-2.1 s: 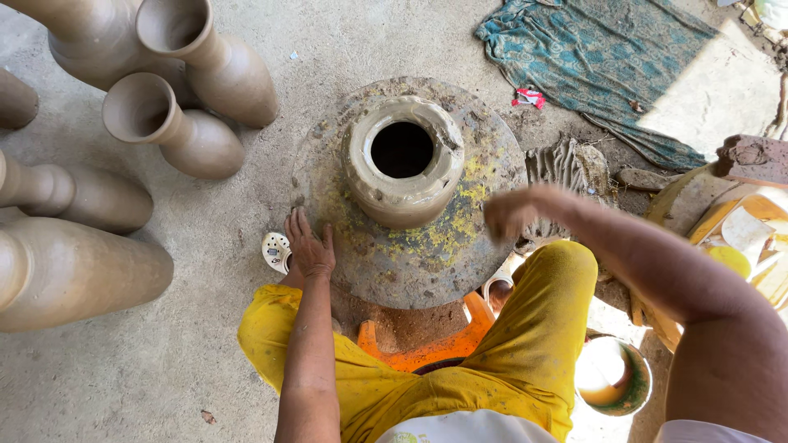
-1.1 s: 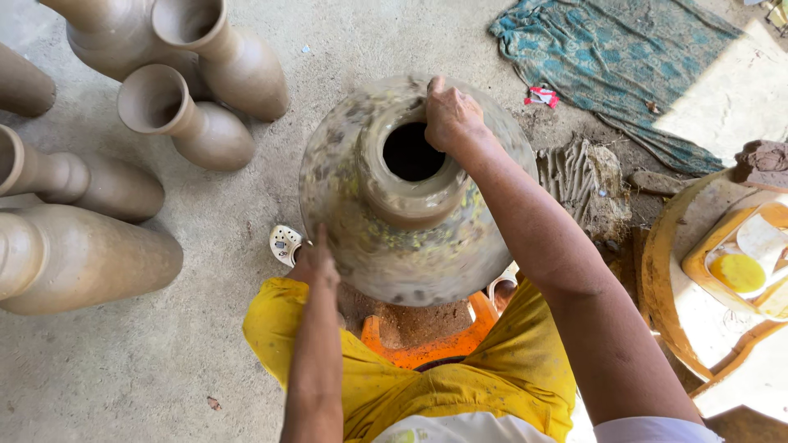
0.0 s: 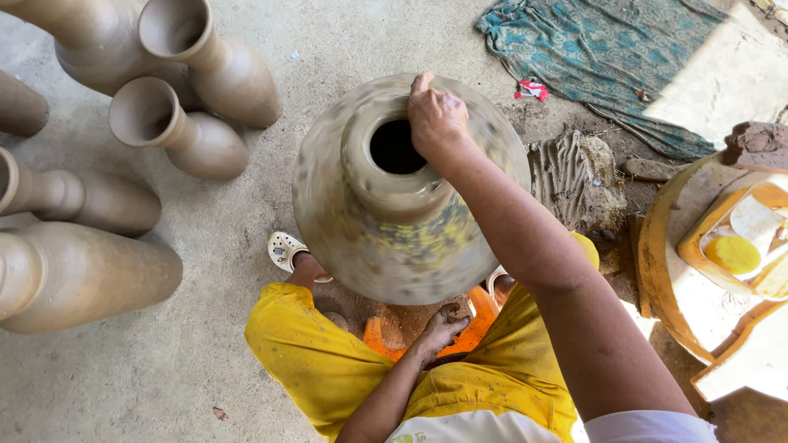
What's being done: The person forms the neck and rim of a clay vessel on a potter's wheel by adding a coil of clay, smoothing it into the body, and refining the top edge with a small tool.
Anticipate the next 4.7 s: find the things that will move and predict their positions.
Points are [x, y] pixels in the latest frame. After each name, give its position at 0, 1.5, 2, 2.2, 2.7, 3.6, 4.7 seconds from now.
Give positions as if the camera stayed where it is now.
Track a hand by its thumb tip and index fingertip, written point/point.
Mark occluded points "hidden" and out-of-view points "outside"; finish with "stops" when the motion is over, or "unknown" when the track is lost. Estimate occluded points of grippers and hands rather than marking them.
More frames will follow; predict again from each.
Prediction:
tall wet clay vessel: [401, 158] [398, 160] [398, 161] [399, 159] [400, 161] [400, 160] [367, 163]
left hand: [468, 318]/[458, 305] [394, 256]/[396, 252] [367, 274]/[340, 280] [325, 249]/[298, 265] [336, 255]/[307, 265] [455, 321]/[443, 313] [436, 341]/[431, 323]
right hand: [429, 120]/[436, 72] [426, 126]/[435, 76] [427, 122]/[432, 73] [429, 121]/[435, 72] [428, 117]/[433, 70] [425, 117]/[430, 66] [647, 254]/[647, 257]

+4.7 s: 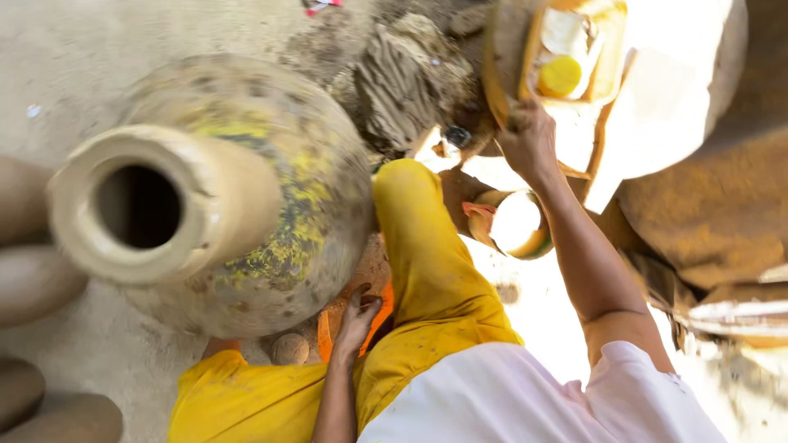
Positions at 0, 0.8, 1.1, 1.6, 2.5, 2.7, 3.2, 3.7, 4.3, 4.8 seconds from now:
red patterned wet cloth: [478, 213] [478, 213] [478, 213] [496, 221] [528, 234] [518, 231] [525, 234] [529, 238] [501, 243] [562, 253]
left hand: [378, 302]/[369, 286] [367, 311]/[356, 296] [365, 312]/[353, 297] [365, 314]/[350, 297] [361, 316]/[347, 297] [362, 315]/[346, 297] [363, 315]/[345, 298] [363, 320]/[344, 304] [369, 302]/[351, 262] [553, 264]/[576, 229]
right hand: [508, 129]/[509, 131] [503, 236]/[513, 223] [500, 289]/[507, 266] [465, 206]/[468, 208] [484, 230]/[484, 232] [498, 222]/[495, 221] [495, 216]/[490, 218] [494, 214]/[500, 221] [526, 218]/[520, 232] [549, 248]/[579, 234]

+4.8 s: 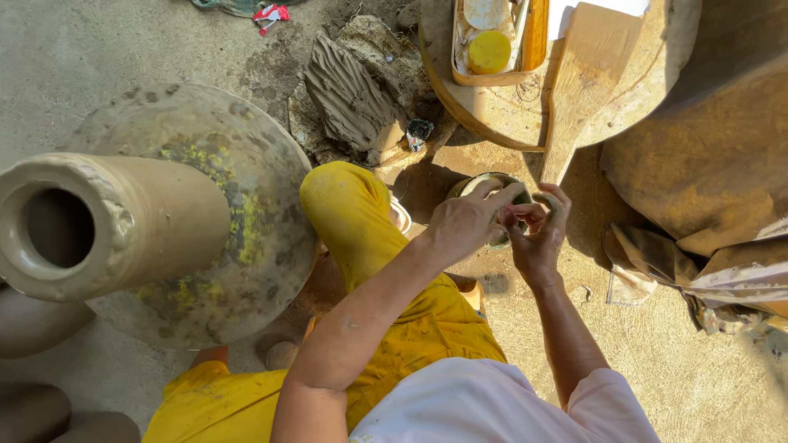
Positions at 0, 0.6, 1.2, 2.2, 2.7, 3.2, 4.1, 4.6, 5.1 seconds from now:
round potter's wheel: [187, 215] [187, 215] [187, 215] [187, 215] [225, 198] [216, 200] [202, 209] [192, 212] [189, 211]
tall wet clay vessel: [105, 224] [105, 224] [105, 224] [105, 224] [105, 224] [105, 224] [115, 210] [118, 207] [120, 204]
red patterned wet cloth: [513, 218] [535, 210] [540, 182] [303, 97] [36, 2] outside [50, 122] [56, 115] [56, 113]
left hand: [500, 231]/[516, 191] [543, 215]/[551, 198] [541, 185]/[544, 165] [78, 282]/[10, 302] [225, 311]/[218, 327] [216, 303]/[201, 331] [240, 297]/[230, 316] [235, 301]/[229, 316] [234, 300]/[245, 307]
right hand: [507, 214]/[531, 194] [494, 232]/[490, 225] [485, 230]/[481, 209] unknown

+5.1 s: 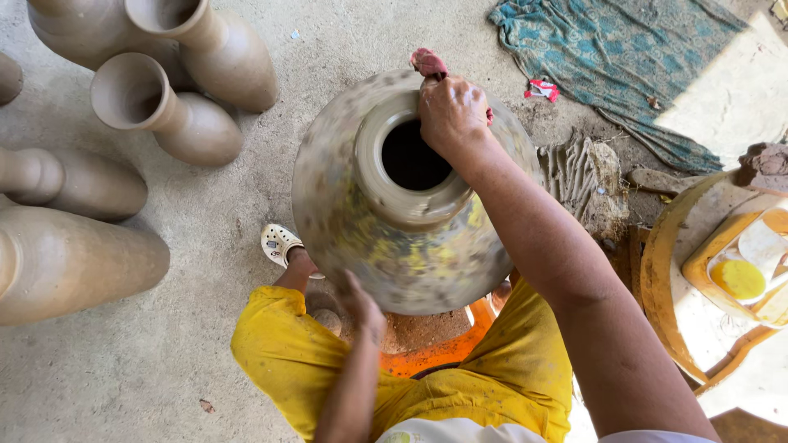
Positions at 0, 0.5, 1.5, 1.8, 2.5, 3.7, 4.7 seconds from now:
left hand: [352, 271]/[339, 277] [473, 333]/[463, 315] [408, 293]/[398, 293] [479, 341]/[469, 321] [324, 230]/[287, 240] [462, 337]/[452, 319] [364, 243]/[362, 237]

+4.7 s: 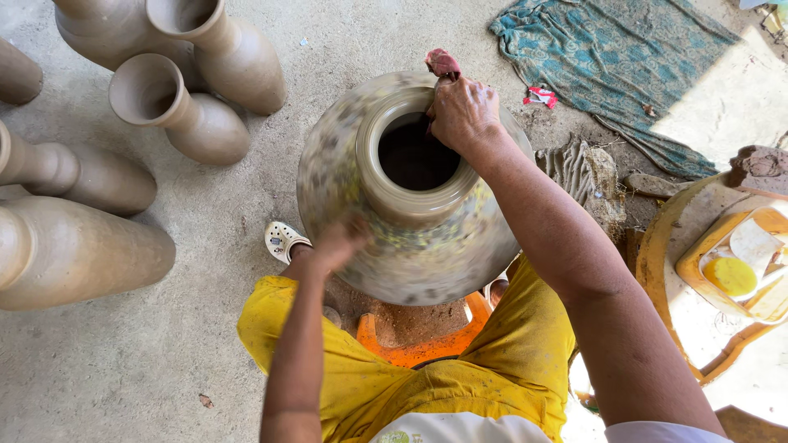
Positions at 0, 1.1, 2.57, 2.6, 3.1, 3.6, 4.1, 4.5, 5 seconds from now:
left hand: [366, 236]/[364, 230] [436, 303]/[418, 292] [396, 261]/[399, 242] [379, 245]/[381, 233] [343, 253]/[322, 253] [377, 272]/[359, 277] [465, 329]/[460, 321] [317, 197]/[286, 202] [472, 331]/[467, 318]
right hand: [434, 120]/[449, 100] [434, 116]/[449, 94] [434, 116]/[455, 89] [435, 116]/[455, 90] [437, 111]/[455, 90] stops

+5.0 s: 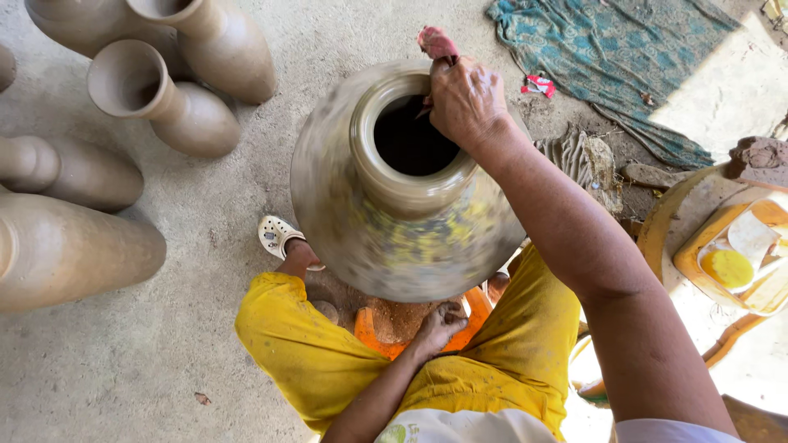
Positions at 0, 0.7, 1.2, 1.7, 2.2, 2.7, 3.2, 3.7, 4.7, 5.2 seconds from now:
left hand: [467, 323]/[462, 310] [331, 237]/[312, 242] [467, 324]/[460, 312] [419, 284]/[421, 280] [415, 285]/[413, 288] [465, 324]/[458, 311] [464, 329]/[455, 313] [358, 214]/[352, 211] [461, 329]/[455, 313] [313, 186]/[292, 174]
right hand: [437, 98]/[449, 77] [445, 94]/[453, 72] [443, 95]/[452, 72] [445, 95]/[454, 74] [439, 93]/[449, 66] stops

